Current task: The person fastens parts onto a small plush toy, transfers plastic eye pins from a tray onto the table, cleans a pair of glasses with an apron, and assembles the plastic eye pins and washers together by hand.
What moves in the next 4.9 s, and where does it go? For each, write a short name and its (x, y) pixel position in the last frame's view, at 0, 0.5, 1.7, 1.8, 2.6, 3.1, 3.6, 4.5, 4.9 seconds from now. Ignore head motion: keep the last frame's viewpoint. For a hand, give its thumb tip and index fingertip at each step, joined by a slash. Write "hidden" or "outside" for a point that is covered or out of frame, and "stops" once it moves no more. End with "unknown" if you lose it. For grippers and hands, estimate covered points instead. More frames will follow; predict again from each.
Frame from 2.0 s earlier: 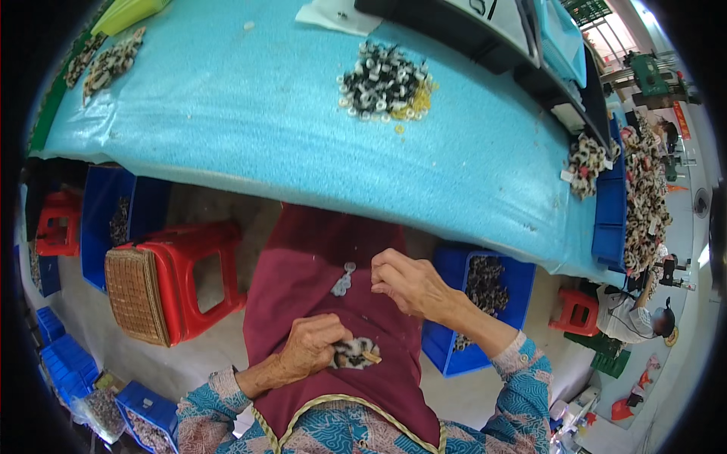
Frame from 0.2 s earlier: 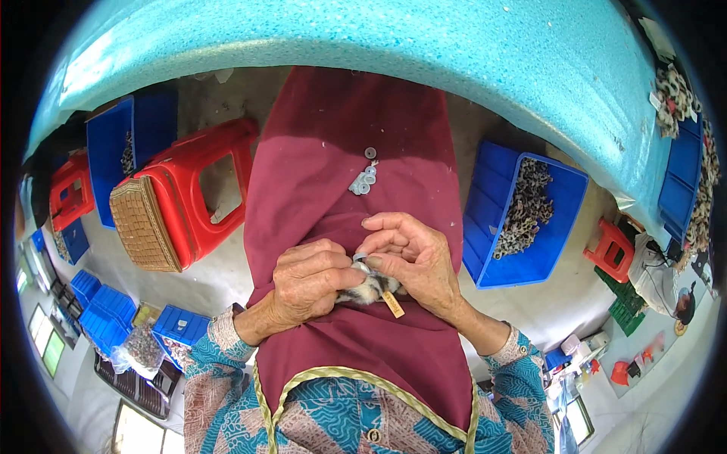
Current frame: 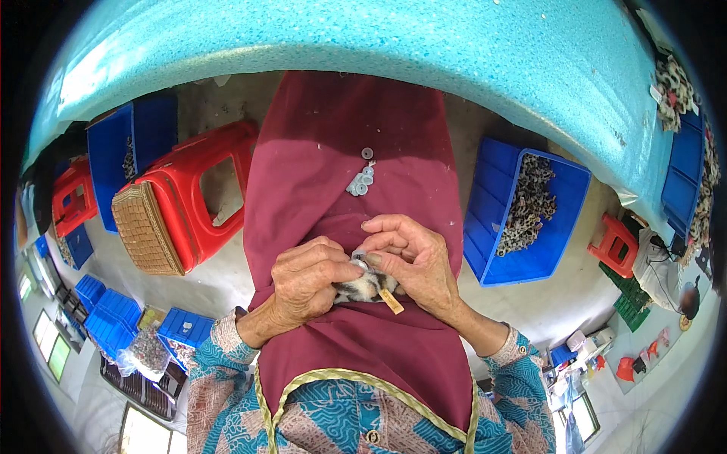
small leopard-print plush toy: (363, 287) (344, 272) (359, 267) (363, 265) (350, 263) (362, 271) (543, 224) hidden hidden
left hand: (333, 275)/(355, 270) (330, 265)/(344, 233) (343, 262)/(358, 236) (351, 270)/(367, 242) (299, 255)/(344, 241) (321, 261)/(352, 244) (389, 211)/(394, 193) (299, 191)/(300, 191) (306, 198)/(307, 197)
right hand: (371, 254)/(368, 226) (357, 252)/(356, 228) (388, 255)/(383, 243) (388, 240)/(386, 229) (356, 249)/(350, 240) (362, 260)/(354, 255) (552, 249)/(556, 240) (343, 175)/(355, 163) (349, 203)/(347, 188)

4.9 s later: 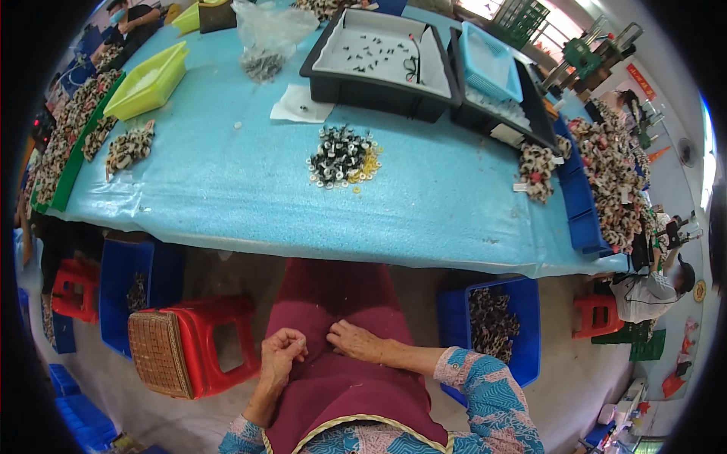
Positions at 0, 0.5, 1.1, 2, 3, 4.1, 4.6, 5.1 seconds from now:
left hand: (303, 340)/(303, 339) (293, 346)/(294, 346) (287, 340)/(288, 341) (287, 314)/(289, 315) (282, 275)/(282, 277) (335, 58)/(336, 54) (352, 95)/(354, 90) (346, 98)/(348, 93)
right hand: (333, 351)/(330, 339) (340, 342)/(344, 337) (448, 313)/(442, 320) (378, 71)/(378, 77) (386, 96)/(381, 85) (369, 94)/(362, 92) (412, 76)/(408, 72) (400, 83)/(393, 82)

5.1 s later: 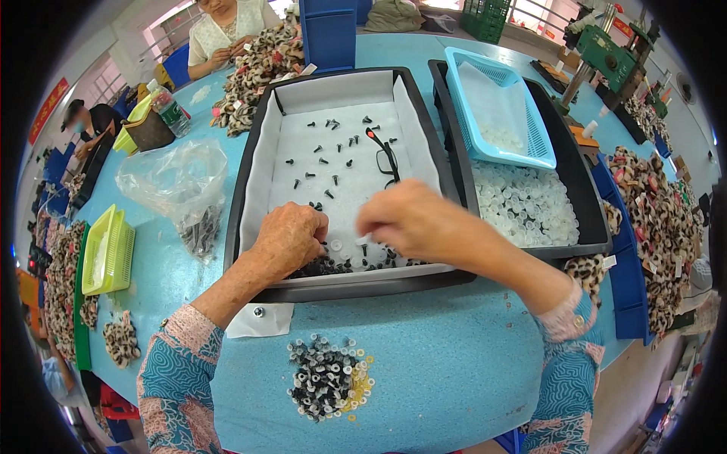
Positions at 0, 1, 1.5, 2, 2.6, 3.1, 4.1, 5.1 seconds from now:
black glasses with red tips: (385, 159) (385, 159) (385, 159) (385, 159) (429, 139) (511, 327) (503, 317) (503, 317)
black tray with white foam lining: (343, 184) (343, 184) (343, 184) (343, 184) (343, 184) (343, 184) (348, 169) (341, 138)
bunch of black plastic eye pins: (324, 266) (324, 266) (324, 266) (324, 266) (324, 266) (324, 266) (324, 266) (317, 314)
left hand: (315, 251)/(316, 243) (305, 239)/(308, 228) (308, 240)/(306, 236) (303, 215)/(297, 213) (310, 238)/(309, 230) (338, 193)/(329, 189) (270, 229)/(240, 217) (253, 248)/(232, 235)
right hand: (379, 231)/(369, 230) (350, 235)/(345, 234) (487, 166)/(478, 163) (431, 166)/(429, 152) (463, 161)/(458, 149) (532, 350)/(534, 339) (462, 243)/(477, 250) (462, 283)/(474, 276)

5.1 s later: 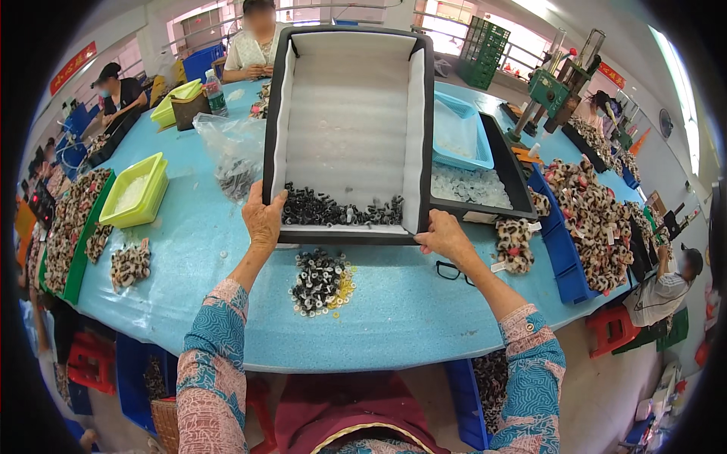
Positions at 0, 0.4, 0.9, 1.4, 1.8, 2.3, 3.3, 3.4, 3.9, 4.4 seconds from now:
bunch of black plastic eye pins: (329, 210) (329, 210) (319, 209) (320, 209) (318, 210) (315, 209) (314, 209) (313, 209) (313, 209) (319, 210)
right hand: (420, 235)/(428, 230) (420, 233)/(428, 230) (372, 211)/(369, 213) (378, 195)/(371, 191) (374, 207)/(367, 206) (362, 209)/(355, 207) (363, 216)/(357, 216) (358, 217)/(355, 216) (356, 221)/(356, 214) (359, 208)/(359, 208)

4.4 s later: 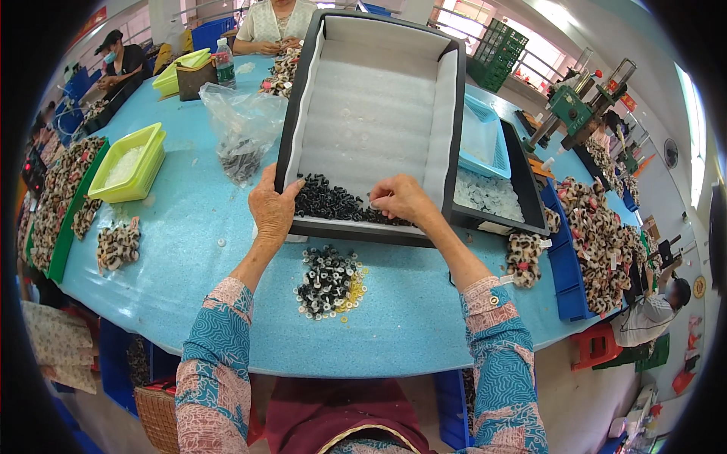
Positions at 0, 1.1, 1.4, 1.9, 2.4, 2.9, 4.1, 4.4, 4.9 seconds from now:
black tray with white foam lining: (373, 127) (372, 128) (372, 130) (365, 128) (371, 126) (369, 133) (359, 152) stops
bunch of black plastic eye pins: (335, 203) (341, 204) (342, 204) (335, 205) (336, 202) (342, 203) (312, 188) (321, 191) (332, 194)
left hand: (300, 182)/(284, 165) (298, 181)/(282, 164) (299, 180)/(283, 163) (293, 184)/(277, 167) (297, 181)/(281, 165) (295, 177)/(281, 162) (298, 174)/(280, 169) (308, 173)/(323, 145) (303, 188)/(305, 187)
right hand: (373, 204)/(372, 203) (449, 187)/(446, 182) (438, 185)/(435, 183) (420, 198)/(408, 194) (396, 207)/(394, 206) (478, 171)/(473, 163) (405, 188)/(399, 187) (410, 194)/(403, 200) (410, 203)/(407, 204)

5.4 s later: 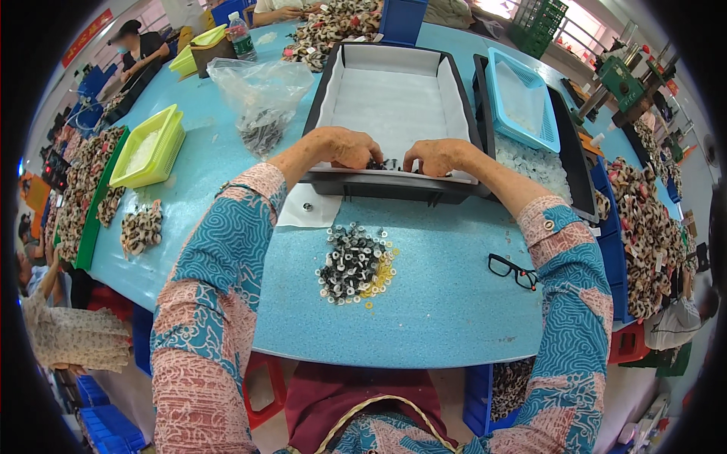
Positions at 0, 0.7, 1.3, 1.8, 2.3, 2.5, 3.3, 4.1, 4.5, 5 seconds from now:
black glasses with red tips: (512, 271) (512, 271) (512, 271) (512, 271) (512, 271) (512, 271) (512, 271) (560, 263) (460, 110) (418, 119)
bunch of black plastic eye pins: (391, 165) (392, 152) (415, 130) (457, 208) (437, 219) (428, 243) stops
left hand: (351, 166)/(377, 161) (387, 170)/(392, 154) (416, 146)/(425, 139) (457, 223)/(463, 212) (431, 241)/(435, 216) (429, 242)/(437, 214) (476, 282)/(484, 274) (464, 300)/(479, 297) (444, 302)/(461, 292) (440, 335)/(446, 317)
right hand: (431, 172)/(409, 174) (407, 167)/(403, 166) (414, 153)/(417, 149) (461, 230)/(452, 218) (439, 243)/(433, 225) (435, 241)/(429, 225) (528, 279)/(534, 258) (588, 239)/(581, 243) (476, 110)/(472, 117) (424, 122)/(425, 124)

